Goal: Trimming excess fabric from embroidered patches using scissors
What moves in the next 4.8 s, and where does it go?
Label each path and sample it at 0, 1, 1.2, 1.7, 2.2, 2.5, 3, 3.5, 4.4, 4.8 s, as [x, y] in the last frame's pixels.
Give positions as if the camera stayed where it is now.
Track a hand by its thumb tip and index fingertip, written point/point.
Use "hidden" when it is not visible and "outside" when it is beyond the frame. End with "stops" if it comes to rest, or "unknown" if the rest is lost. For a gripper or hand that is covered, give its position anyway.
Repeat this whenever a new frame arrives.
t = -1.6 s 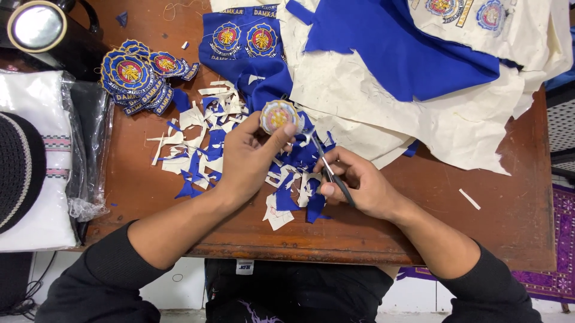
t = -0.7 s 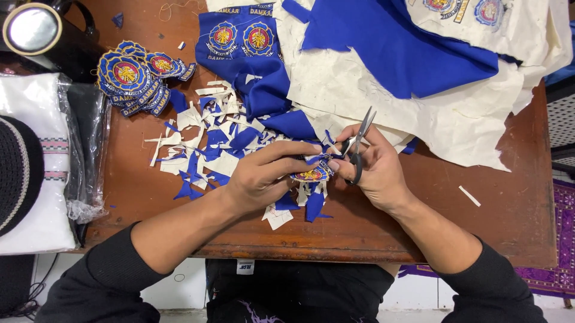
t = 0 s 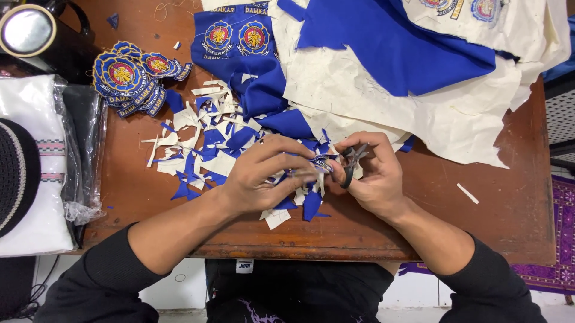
black-handled scissors: [352, 160] [340, 171] [342, 171] [352, 160] [361, 148] [329, 175] [323, 172] [323, 172] [327, 164] [338, 167]
embroidered DAMKAR patch: [313, 167] [299, 170] [301, 170] [307, 188] [295, 157] [283, 145] [289, 156] [295, 160] [303, 165] [308, 170]
left hand: [313, 175]/[315, 171] [314, 169]/[317, 160] [313, 174]/[323, 152] [315, 177]/[319, 176] [301, 149]/[302, 145] [282, 130]/[281, 125] [302, 153]/[300, 145] [299, 149]/[302, 146] [294, 139]/[290, 144] [294, 144]/[290, 151]
right hand: [328, 163]/[346, 140] [316, 179]/[325, 156] [318, 180]/[328, 156] [324, 177]/[335, 150] [331, 162]/[340, 136] [316, 194]/[319, 160] [312, 185]/[317, 158] [315, 187]/[316, 160] [310, 179]/[320, 147] [318, 173]/[331, 136]

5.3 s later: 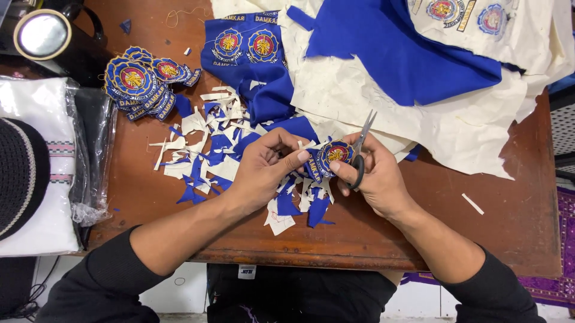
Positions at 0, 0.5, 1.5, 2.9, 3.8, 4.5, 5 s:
black-handled scissors: [358, 151] [336, 163] [362, 165] [360, 138] [376, 127] [366, 140] [385, 132]
embroidered DAMKAR patch: [331, 158] [320, 167] [313, 177] [314, 157] [350, 170] [343, 159] [343, 159]
left hand: [307, 151]/[305, 153] [310, 156]/[300, 160] [307, 151]/[300, 157] [311, 130]/[304, 134] [337, 143]/[334, 140] [337, 128]/[339, 133] [337, 136]/[339, 131]
right hand: [332, 166]/[342, 145] [319, 181]/[329, 165] [333, 187]/[343, 154] [342, 148]/[342, 124] [363, 133]/[365, 117] [349, 154]/[356, 130] [360, 143]/[377, 117]

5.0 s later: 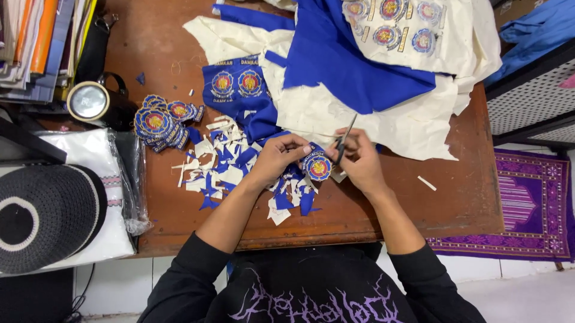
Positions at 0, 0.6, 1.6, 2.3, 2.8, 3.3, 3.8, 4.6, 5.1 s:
black-handled scissors: [343, 142] [360, 196] [335, 196] [356, 175] [326, 173] [333, 176] [337, 180] [339, 184] [338, 185]
embroidered DAMKAR patch: [316, 164] [311, 177] [312, 183] [320, 153] [319, 154] [325, 162] [321, 167] stops
left hand: [310, 149]/[311, 145] [317, 161]/[319, 151] [319, 165]/[318, 157] [309, 154]/[307, 139] [309, 151]/[307, 152] [314, 158]/[313, 160] [314, 163]/[315, 168] [313, 152]/[320, 155] [309, 155]/[310, 150]
right hand: [326, 152]/[337, 132] [353, 204]/[356, 182] [329, 203]/[321, 192] [354, 175]/[356, 163] [329, 183]/[331, 167] [335, 186]/[336, 170] [338, 192]/[339, 173] [337, 193]/[339, 175] [335, 193]/[340, 179]

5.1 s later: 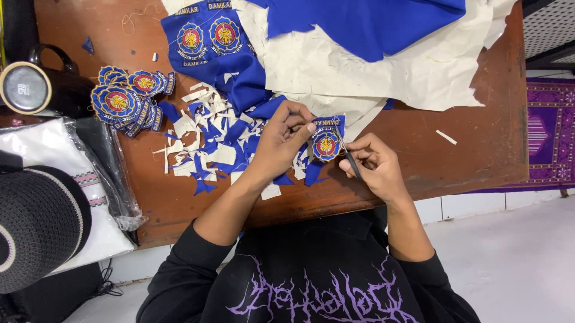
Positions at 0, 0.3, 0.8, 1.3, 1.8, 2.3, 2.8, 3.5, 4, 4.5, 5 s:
black-handled scissors: [346, 153] [344, 155] [344, 165] [349, 167] [345, 171] [345, 173] [340, 169] [336, 169] [327, 169] [328, 174] [351, 173]
embroidered DAMKAR patch: [326, 140] [319, 133] [317, 145] [318, 152] [317, 153] [317, 154] [316, 151] [315, 150] [308, 148] [311, 157] [333, 152]
left hand: [310, 125]/[311, 118] [324, 139]/[325, 118] [321, 140]/[310, 123] [328, 148]/[317, 131] [324, 148]/[312, 132] [324, 148]/[309, 133] [325, 144]/[309, 132] [320, 134]/[321, 124] [314, 134]/[309, 138] [312, 138]/[311, 140] [319, 149]/[321, 152]
right hand: [343, 163]/[347, 147] [340, 164]/[344, 147] [341, 177]/[343, 156] [360, 176]/[343, 159] [337, 181]/[336, 158] [338, 181]/[340, 159] [334, 177]/[338, 157] [326, 171]/[332, 152] [315, 170]/[325, 150] [315, 169]/[325, 152] [341, 172]/[333, 151]

